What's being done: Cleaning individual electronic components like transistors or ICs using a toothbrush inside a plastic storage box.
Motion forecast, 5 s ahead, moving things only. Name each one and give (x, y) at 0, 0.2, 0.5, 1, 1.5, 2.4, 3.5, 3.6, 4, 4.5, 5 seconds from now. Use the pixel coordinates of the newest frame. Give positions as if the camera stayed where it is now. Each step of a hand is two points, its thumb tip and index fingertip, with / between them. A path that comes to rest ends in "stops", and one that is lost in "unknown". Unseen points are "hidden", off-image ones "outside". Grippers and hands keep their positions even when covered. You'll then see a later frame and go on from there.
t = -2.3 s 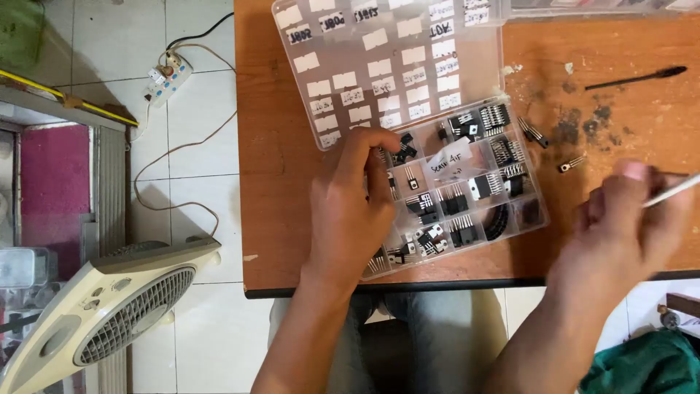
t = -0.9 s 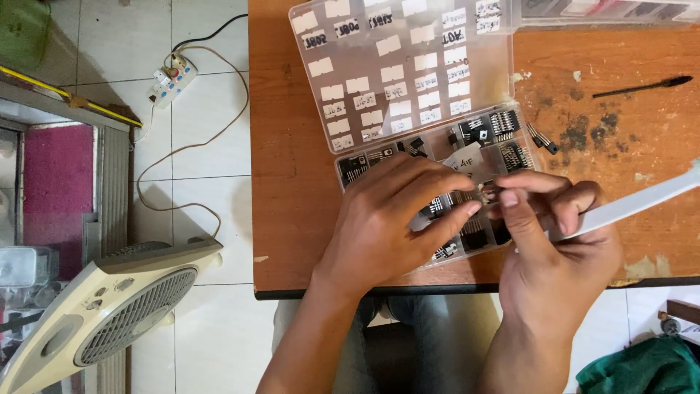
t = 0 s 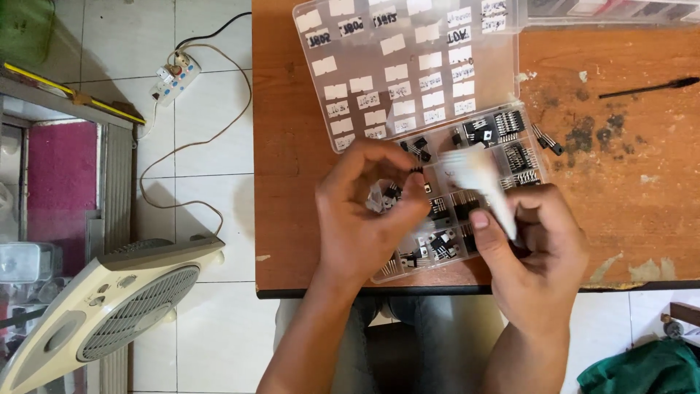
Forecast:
white toothbrush: (498, 204) (484, 192) (490, 174) (484, 187) (478, 179) (476, 190) (476, 173) (495, 167) (479, 180) (487, 164) (459, 189)
small black transistor with metal legs: (417, 172) (415, 157) (419, 154) (410, 148) (403, 144) (394, 141) stops
left hand: (417, 183)/(411, 165) (415, 167)/(408, 152) (415, 164)/(410, 146) (406, 158)/(402, 140) (401, 154)/(398, 138) (393, 152)/(387, 134) stops
right hand: (477, 214)/(496, 216) (485, 215)/(497, 193) (486, 195)/(508, 166) (489, 209)/(506, 181) (481, 197)/(499, 178) (480, 210)/(494, 189) (479, 194)/(494, 172) (494, 190)/(512, 166) (483, 203)/(498, 181) (487, 185)/(505, 167) (466, 207)/(482, 182)

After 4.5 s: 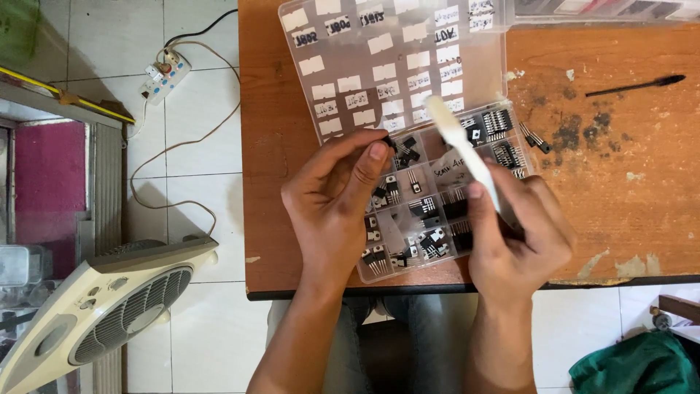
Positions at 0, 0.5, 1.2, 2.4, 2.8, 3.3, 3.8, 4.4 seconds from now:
white toothbrush: (475, 164) (447, 190) (451, 182) (475, 176) (454, 188) (467, 172) (458, 187) (467, 183)
right hand: (475, 185)/(491, 167) (454, 207)/(469, 183) (459, 203)/(474, 181) (480, 199)/(496, 180) (461, 207)/(477, 185) (469, 190)/(485, 171) (463, 210)/(479, 188) (473, 205)/(485, 187)

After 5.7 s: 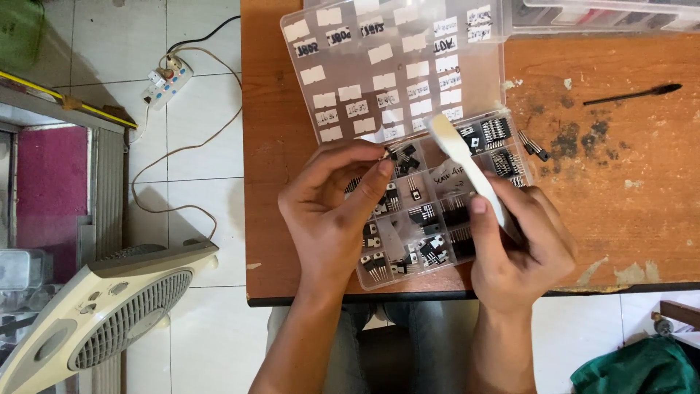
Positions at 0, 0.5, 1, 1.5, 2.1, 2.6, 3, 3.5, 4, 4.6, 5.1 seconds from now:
white toothbrush: (477, 178) (452, 192) (470, 182) (459, 183) (451, 189) (468, 183) (457, 190) (447, 192) (466, 176) (431, 190) (432, 197)
small black transistor with metal legs: (388, 155) (387, 157) (389, 153) (385, 148) (381, 148) (374, 151) (371, 154) (373, 145) stops
left hand: (388, 166)/(380, 153) (391, 169)/(379, 152) (389, 166)/(380, 151) (385, 162)/(378, 151) (380, 162)/(374, 151) (373, 161)/(341, 158) (371, 164)/(339, 163) (376, 159)/(342, 153) (373, 157)/(337, 161) (365, 158)/(331, 170) (367, 161)/(348, 140)
right hand: (479, 196)/(491, 175) (458, 212)/(470, 192) (472, 202)/(485, 181) (462, 201)/(473, 186) (456, 206)/(470, 187) (470, 202)/(482, 181) (461, 208)/(474, 189) (453, 212)/(466, 192) (465, 196)/(481, 171) (435, 212)/(448, 191) (433, 223)/(451, 197)

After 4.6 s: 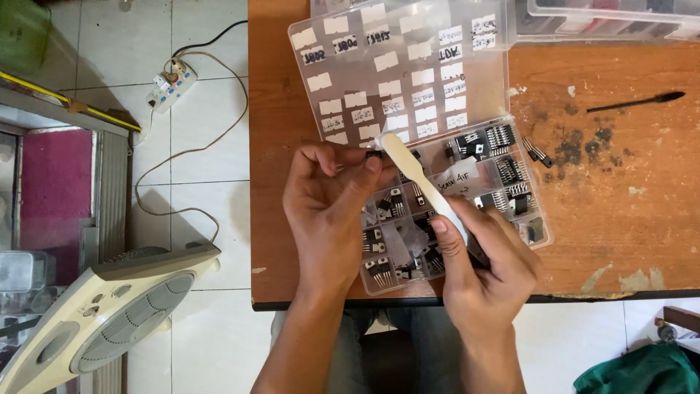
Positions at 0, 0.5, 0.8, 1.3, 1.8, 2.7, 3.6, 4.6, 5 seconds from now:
white toothbrush: (435, 197) (437, 204) (438, 207) (437, 215) (467, 195) (440, 206) (453, 199) (453, 202) (458, 197)
small black transistor with metal legs: (374, 154) (373, 153) (362, 149) (359, 152) (372, 158) (373, 157) (374, 156) (393, 158) (401, 159)
left hand: (371, 165)/(337, 177) (373, 168)/(354, 147) (353, 160)/(333, 154) (351, 162)/(332, 151) (364, 171)/(350, 158) (369, 170)/(351, 161) (371, 165)/(348, 159) (401, 177)/(363, 150) (406, 175)/(372, 159)
right hand: (439, 219)/(452, 198) (437, 230)/(456, 204) (441, 225)/(453, 206) (445, 239)/(458, 215) (475, 222)/(485, 202) (452, 240)/(448, 214) (463, 231)/(464, 209) (461, 224)/(467, 203) (462, 217)/(468, 198)

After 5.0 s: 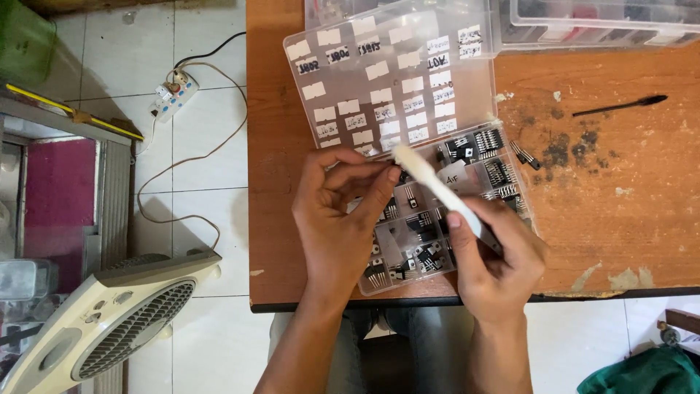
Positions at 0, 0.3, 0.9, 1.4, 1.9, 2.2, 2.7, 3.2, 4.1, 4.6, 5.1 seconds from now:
white toothbrush: (448, 198) (442, 204) (448, 200) (437, 209) (460, 189) (455, 188) (460, 197) (450, 205) (506, 189) (510, 192) (575, 195)
small black transistor with metal legs: (392, 162) (386, 158) (376, 151) (390, 156) (391, 164) (390, 165) (381, 164) (388, 171) (400, 175) stops
left hand: (397, 177)/(364, 163) (390, 176)/(366, 161) (373, 170)/(345, 173) (384, 175)/(360, 173) (389, 178)/(367, 180) (391, 179)/(374, 176) (383, 174)/(385, 155) (400, 184)/(384, 164) (405, 178)/(401, 167) (402, 182)/(391, 172) (398, 180)/(393, 168)
right hand: (453, 217)/(458, 199) (450, 218)/(454, 203) (452, 216)/(463, 199) (447, 224)/(452, 208) (463, 207)/(472, 192) (460, 211)/(464, 198) (465, 219)/(472, 203) (457, 224)/(462, 208) (505, 217)/(514, 203) (509, 221)/(520, 206) (566, 231)/(570, 209)

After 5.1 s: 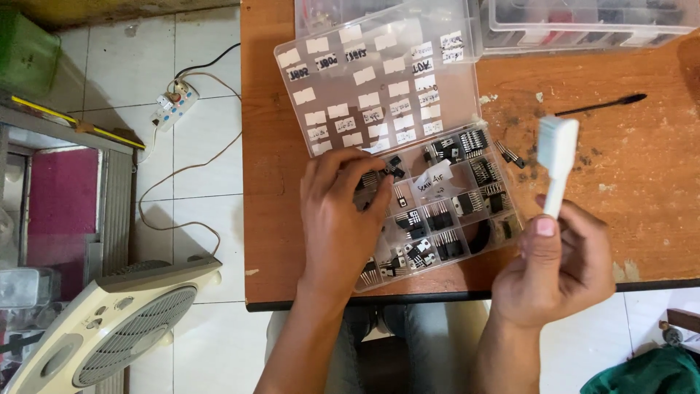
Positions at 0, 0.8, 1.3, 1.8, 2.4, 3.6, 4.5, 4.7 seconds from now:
white toothbrush: (556, 188) (585, 146) (565, 134) (566, 135) (567, 152) (648, 183) (574, 174) (573, 174)
pair of black transistors: (511, 154) (511, 154) (511, 154) (507, 153) hidden (537, 187) (521, 194) (518, 194)
left hand: (388, 178)/(382, 167) (381, 174)/(383, 171) (352, 187)/(377, 169) (349, 194)/(374, 173) stops
right hand: (547, 223)/(552, 202) (520, 174)/(550, 191) (516, 168)/(546, 184) (516, 163)/(548, 185) (523, 186)/(554, 208) (561, 180)/(595, 214) (533, 211)/(563, 230) (533, 208)/(568, 231)

